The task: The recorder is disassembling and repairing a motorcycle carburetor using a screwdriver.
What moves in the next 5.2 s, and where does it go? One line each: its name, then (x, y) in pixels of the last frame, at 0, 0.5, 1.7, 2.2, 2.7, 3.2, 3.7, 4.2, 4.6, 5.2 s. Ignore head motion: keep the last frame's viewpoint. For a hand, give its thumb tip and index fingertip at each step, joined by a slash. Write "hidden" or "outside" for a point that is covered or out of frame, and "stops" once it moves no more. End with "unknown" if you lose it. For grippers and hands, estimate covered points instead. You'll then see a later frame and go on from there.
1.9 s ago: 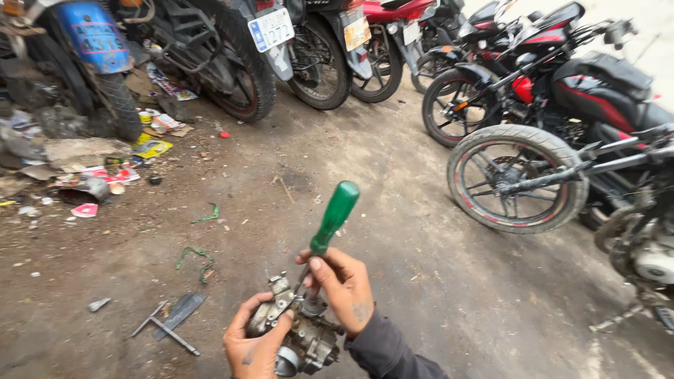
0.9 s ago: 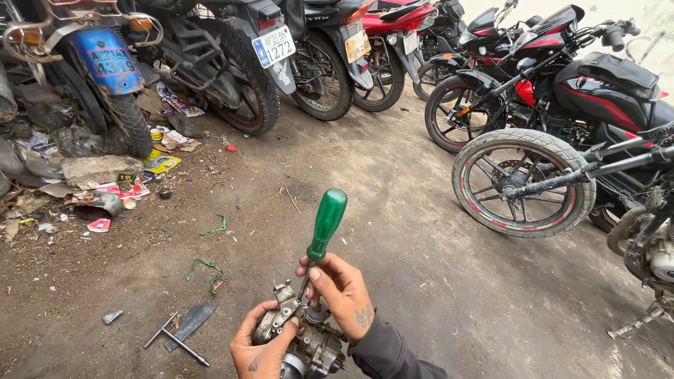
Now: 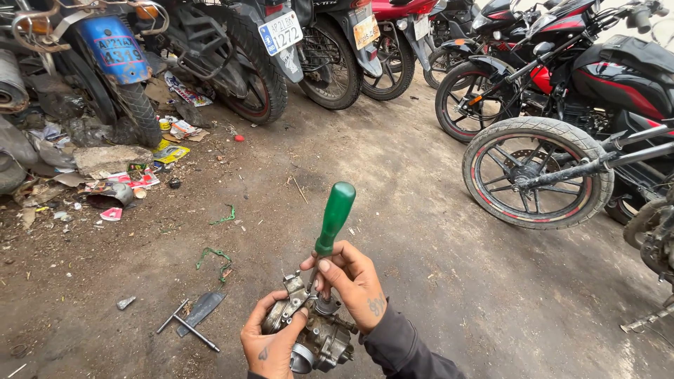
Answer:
green-handled screwdriver: (327, 236) (332, 232) (336, 236) (341, 231) (326, 231) (332, 229) (327, 236) (336, 232) (323, 231) (333, 231)

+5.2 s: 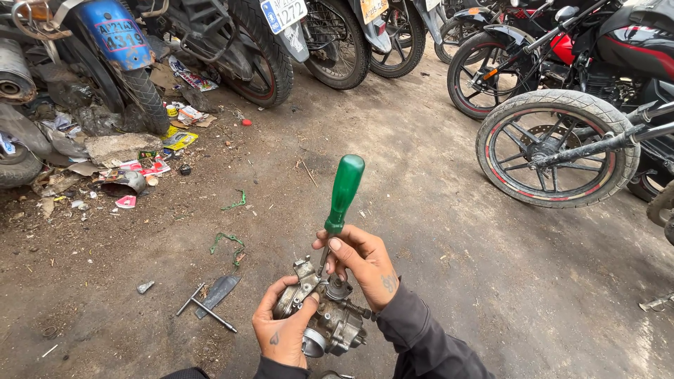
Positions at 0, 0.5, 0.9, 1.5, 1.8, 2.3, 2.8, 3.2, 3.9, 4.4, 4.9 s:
green-handled screwdriver: (337, 214) (343, 213) (338, 211) (342, 218) (349, 213) (347, 220) (344, 217) (354, 219) (353, 219) (359, 221) (383, 245)
metal carburetor: (325, 318) (325, 317) (326, 318) (327, 317) (326, 315) (329, 318) (330, 317) (332, 320) (339, 325) (338, 322) (332, 319)
flat metal bracket: (307, 278) (307, 277) (307, 277) (308, 278) (307, 276) (310, 279) (311, 277) (314, 279) (321, 284) (322, 282) (316, 279)
left hand: (315, 297)/(299, 279) (314, 296)/(298, 278) (315, 296)/(299, 278) (317, 296)/(300, 279) (316, 295)/(299, 278) (319, 298)/(302, 280) (320, 296)/(303, 279) (322, 300)/(305, 281) (330, 305)/(313, 284) (330, 304)/(314, 284) (325, 301)/(308, 281)
right hand: (334, 242)/(322, 236) (333, 243)/(335, 236) (336, 240)/(324, 232) (323, 251)/(329, 243) (335, 244)/(325, 233) (323, 253)/(335, 247) (335, 250)/(327, 243) (328, 253)/(335, 239) (329, 253)/(341, 249) (340, 253)/(344, 244) (341, 263)/(336, 254)

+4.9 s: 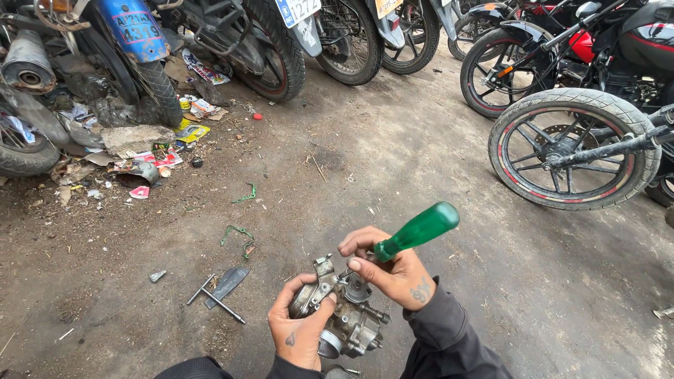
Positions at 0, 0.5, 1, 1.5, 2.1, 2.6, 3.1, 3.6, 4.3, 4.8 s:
green-handled screwdriver: (396, 244) (378, 223) (368, 221) (365, 222) (377, 218) (368, 224) (381, 229) (373, 237) (398, 218) (405, 216)
flat metal bracket: (325, 276) (330, 279) (329, 280) (330, 280) (333, 282) (333, 283) (330, 281) (333, 284) (331, 270) (342, 267)
right hand: (353, 262)/(347, 252) (346, 255)/(350, 254) (348, 257)/(355, 253) (354, 256)/(344, 247) (346, 254)/(356, 248) (344, 259)/(351, 257) (356, 265)/(344, 254) (338, 270)/(356, 273) (364, 249)/(356, 251) (372, 240)/(362, 244)

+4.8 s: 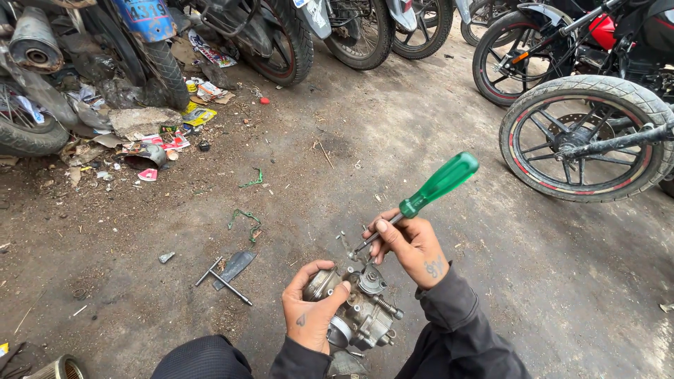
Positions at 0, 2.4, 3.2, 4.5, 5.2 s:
green-handled screwdriver: (417, 201) (466, 264) (499, 322) (462, 325) (416, 372)
metal carburetor: (354, 306) hidden outside outside outside
flat metal bracket: (351, 252) hidden outside outside outside
left hand: (346, 286)/(332, 266) (392, 304)/(398, 291) outside/(296, 373) (373, 330)/(367, 317) outside
right hand: (382, 225)/(372, 229) (434, 287)/(419, 289) (498, 335)/(486, 349) (455, 340)/(444, 353) outside

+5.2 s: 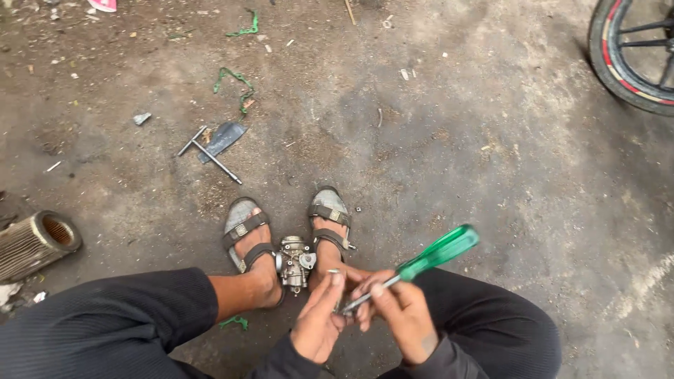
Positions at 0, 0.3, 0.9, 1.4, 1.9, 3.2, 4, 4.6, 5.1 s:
green-handled screwdriver: (412, 270) (405, 285) (407, 274) (473, 297) (378, 302) (382, 287) (524, 273) (365, 227) (311, 218)
flat metal bracket: (339, 303) (347, 314) (355, 313) (346, 304) (343, 298) (344, 320) hidden hidden (186, 223)
left hand: (335, 279)/(358, 279) (344, 287)/(354, 302) (351, 286)/(373, 300) (334, 283)/(358, 284) (327, 284)/(344, 281) (343, 302)/(353, 301) (178, 341)/(188, 334) (155, 268)/(134, 267) (295, 227)/(294, 215)
right hand: (378, 289)/(365, 293) (374, 308)/(362, 310) (396, 305)/(386, 286) (422, 296)/(418, 280) (358, 314)/(356, 296) (372, 305)/(363, 295) (386, 332)/(385, 322) (356, 233)/(361, 229) (308, 228)/(309, 223)

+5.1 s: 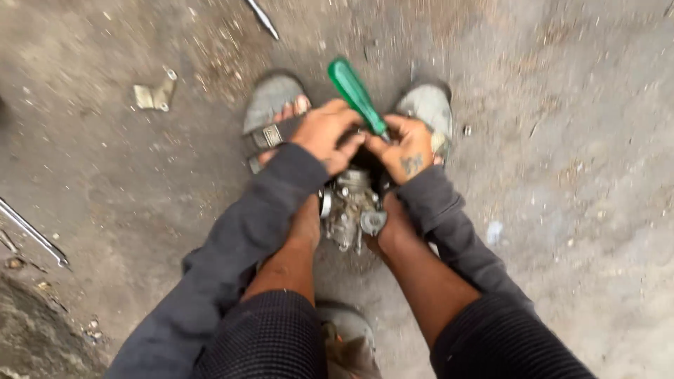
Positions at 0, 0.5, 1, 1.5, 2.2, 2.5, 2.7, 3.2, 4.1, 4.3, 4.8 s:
green-handled screwdriver: (374, 122) (401, 121) (389, 167) (378, 163) (381, 162) (390, 153) (387, 161) (385, 166) (503, 70) (502, 73) (496, 78)
small silver screw: hidden hidden (326, 175) (375, 135) (375, 135) (375, 135) (375, 135) (375, 135) (406, 162) hidden hidden
left hand: (350, 130)/(352, 113) (378, 146)/(378, 132) (313, 154)/(318, 141) (301, 136)/(308, 118) (299, 125)/(301, 119) (300, 120)/(300, 113) (298, 120)/(298, 108) (319, 96)/(320, 85) (380, 136)/(393, 122) (363, 163)/(377, 152) (361, 181)/(380, 167)
right hand: (366, 135)/(369, 127) (384, 139)/(384, 137) (412, 184)/(396, 156) (387, 185)/(383, 168) (391, 183)/(402, 175) (390, 186)/(405, 168) (402, 189)/(399, 161) (393, 185)/(400, 158) (485, 75)/(475, 94) (485, 75)/(474, 96) (482, 78)/(471, 101)

